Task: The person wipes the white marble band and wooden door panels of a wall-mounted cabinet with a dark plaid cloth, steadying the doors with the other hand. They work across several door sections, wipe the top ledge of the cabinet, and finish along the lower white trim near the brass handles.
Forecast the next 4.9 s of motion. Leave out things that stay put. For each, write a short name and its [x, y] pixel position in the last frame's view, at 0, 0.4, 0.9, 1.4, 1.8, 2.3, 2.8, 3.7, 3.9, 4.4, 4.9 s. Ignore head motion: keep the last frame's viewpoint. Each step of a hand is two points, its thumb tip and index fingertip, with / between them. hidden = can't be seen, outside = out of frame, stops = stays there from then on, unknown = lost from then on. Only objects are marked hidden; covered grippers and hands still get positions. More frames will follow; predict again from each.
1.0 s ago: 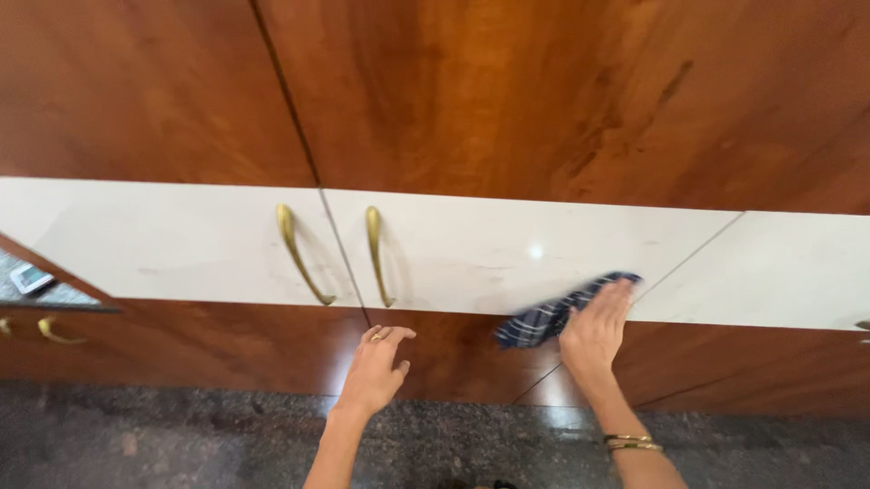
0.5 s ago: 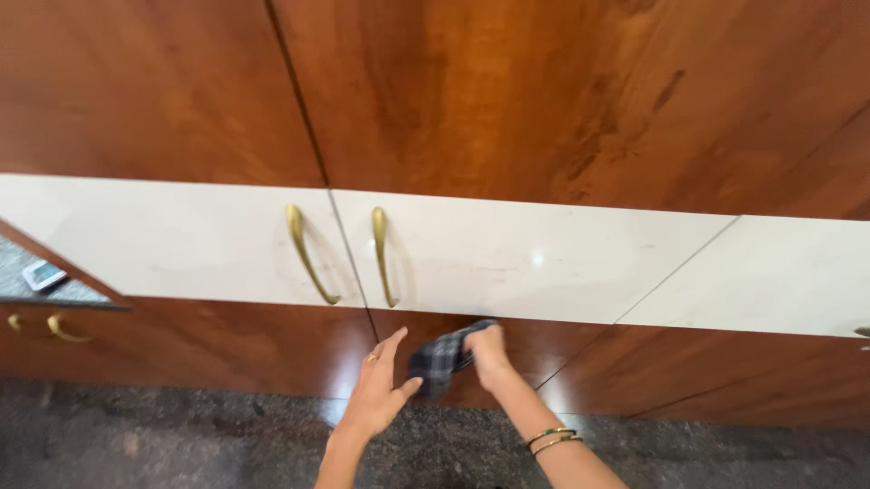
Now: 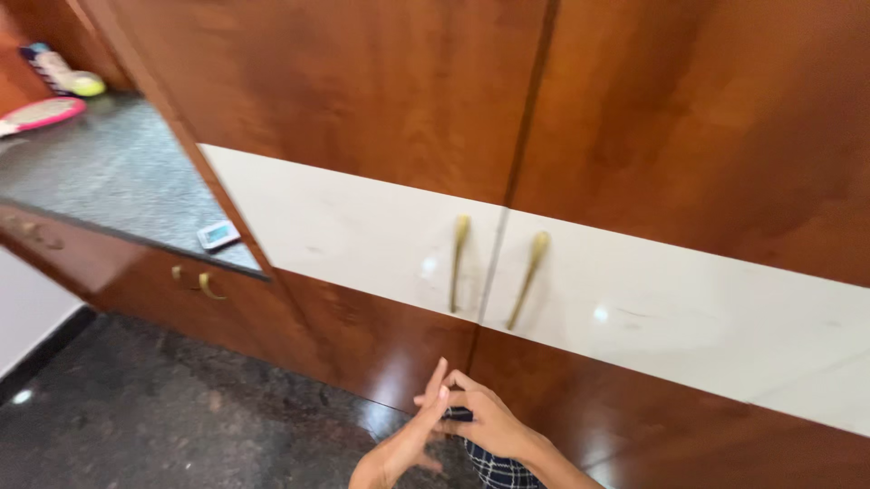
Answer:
dark plaid cloth: [495, 459] [399, 400] [557, 164] outside hidden hidden hidden hidden hidden hidden hidden
left hand: [442, 379]/[434, 369] [371, 356]/[408, 348] [518, 175]/[546, 166] unknown
right hand: [435, 429]/[423, 404] [391, 398]/[389, 375] [593, 171]/[611, 128] outside unknown

